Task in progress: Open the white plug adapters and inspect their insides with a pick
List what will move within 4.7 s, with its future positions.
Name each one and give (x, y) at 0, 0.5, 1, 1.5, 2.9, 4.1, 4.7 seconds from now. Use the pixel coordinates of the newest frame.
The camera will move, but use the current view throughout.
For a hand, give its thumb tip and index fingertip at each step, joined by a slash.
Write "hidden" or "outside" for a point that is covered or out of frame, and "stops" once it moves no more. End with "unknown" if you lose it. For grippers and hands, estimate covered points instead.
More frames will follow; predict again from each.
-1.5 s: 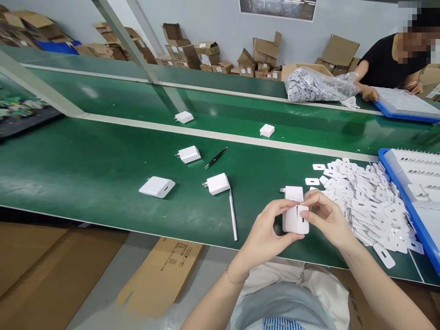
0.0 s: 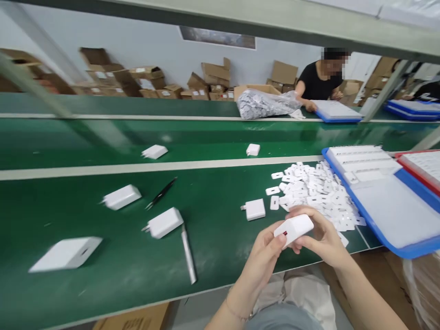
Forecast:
white plug adapter: (294, 229) (399, 177) hidden hidden hidden hidden hidden
white plug adapter: (253, 149) (253, 149) (270, 149) (269, 192) (285, 223) (426, 166) (393, 174)
white plug adapter: (155, 151) (155, 151) (155, 151) (155, 151) (155, 151) (155, 151) (249, 152)
left hand: (286, 230)/(300, 223) (267, 151)/(263, 150) (279, 147)/(276, 142) (277, 198)/(274, 168) (289, 264)/(274, 215) (293, 166)/(291, 166) (267, 145)/(260, 141)
right hand: (293, 237)/(290, 214) (395, 173)/(398, 174) (393, 166)/(389, 162) (308, 173)/(310, 170) (282, 243)/(271, 211) (411, 164)/(425, 159) (394, 166)/(391, 167)

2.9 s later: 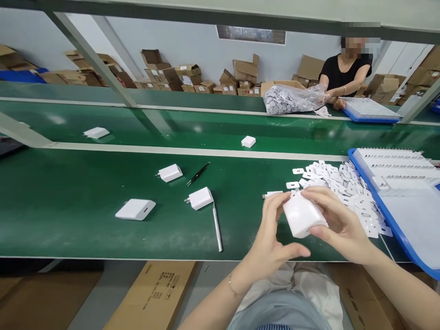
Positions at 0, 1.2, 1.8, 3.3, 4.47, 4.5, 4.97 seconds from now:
white plug adapter: (303, 215) outside (433, 184) hidden hidden hidden hidden
white plug adapter: (248, 141) (248, 141) (278, 142) (302, 221) (309, 208) (308, 207) outside
white slotted cover plate: hidden hidden hidden (309, 223) (313, 217) (309, 213) hidden
left hand: (311, 248)/(299, 203) (318, 162)/(315, 162) (291, 139)/(283, 136) (301, 234)/(302, 199) (312, 218)/(305, 197) (312, 216)/(308, 199) (292, 200)/(286, 188)
right hand: (306, 228)/(299, 197) outside (435, 175)/(431, 176) (303, 225)/(290, 191) (321, 212)/(305, 194) (320, 214)/(306, 192) outside

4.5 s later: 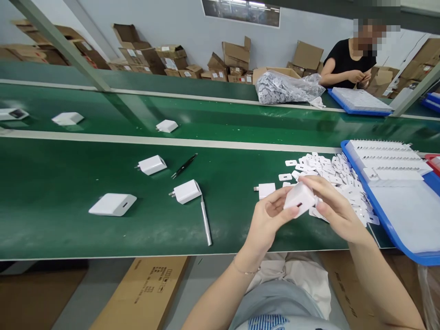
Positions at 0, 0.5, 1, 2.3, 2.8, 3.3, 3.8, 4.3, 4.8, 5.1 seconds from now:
white plug adapter: (299, 199) outside (427, 173) hidden hidden hidden hidden hidden hidden hidden
white plug adapter: (267, 191) (266, 191) (278, 193) hidden (151, 184) stops
white plug adapter: (167, 126) (167, 126) (167, 126) (167, 126) (167, 126) (240, 122) (177, 190) (140, 282) (220, 231) (225, 222)
white slotted cover plate: hidden hidden hidden hidden (279, 187) (279, 187) (276, 188) (267, 195) (267, 193) (235, 219)
left hand: (302, 208)/(299, 191) (283, 192)/(278, 180) (285, 198)/(281, 181) (199, 168)/(204, 151) (191, 155)/(190, 149) (248, 127)/(246, 121) (235, 206)/(230, 177) (234, 242)/(230, 209) (246, 240)/(240, 216) (258, 240)/(247, 211)
right hand: (311, 206)/(298, 183) outside (422, 163)/(414, 167) (279, 190)/(277, 190) (284, 188)/(278, 190) (284, 196)/(274, 190) (284, 190)/(281, 193) (274, 199)/(267, 192) (276, 193)/(269, 196) (271, 230)/(253, 228)

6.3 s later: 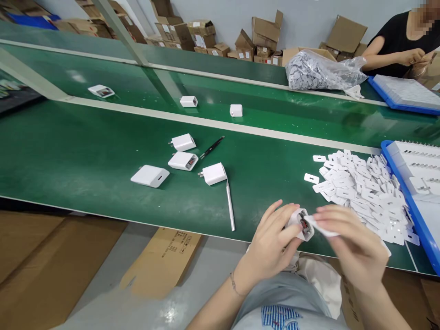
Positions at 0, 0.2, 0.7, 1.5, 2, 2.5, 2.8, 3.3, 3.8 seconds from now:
white plug adapter: (301, 225) (300, 228) (309, 238) (330, 230) (333, 219) (362, 251) (379, 263) (383, 229) outside
white slotted cover plate: (322, 226) (317, 233) (319, 239) (338, 253) (343, 235) (384, 288) (421, 317) (399, 238) hidden
left hand: (296, 235)/(305, 227) (300, 245)/(294, 222) (304, 246)/(307, 222) (340, 261)/(316, 211) (338, 232)/(320, 206) (370, 278)/(349, 225) (375, 282)/(351, 227) (366, 225)/(360, 205) (357, 147)/(345, 149)
right hand: (325, 230)/(316, 226) (321, 228)/(316, 216) (314, 230)/(299, 206) (335, 251)/(327, 217) (335, 228)/(327, 211) (357, 264)/(373, 231) (370, 273)/(390, 241) outside outside

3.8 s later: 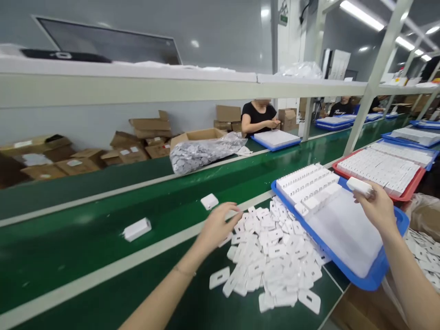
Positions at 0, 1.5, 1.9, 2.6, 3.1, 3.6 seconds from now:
white plug adapter: (210, 201) outside outside outside outside outside

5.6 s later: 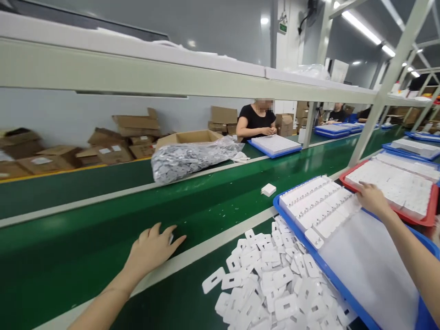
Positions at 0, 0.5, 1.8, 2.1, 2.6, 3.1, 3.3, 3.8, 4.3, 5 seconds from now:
white plug adapter: (268, 190) (273, 190) outside stops
right hand: (345, 186)/(345, 182) (259, 183)/(259, 178) outside outside unknown

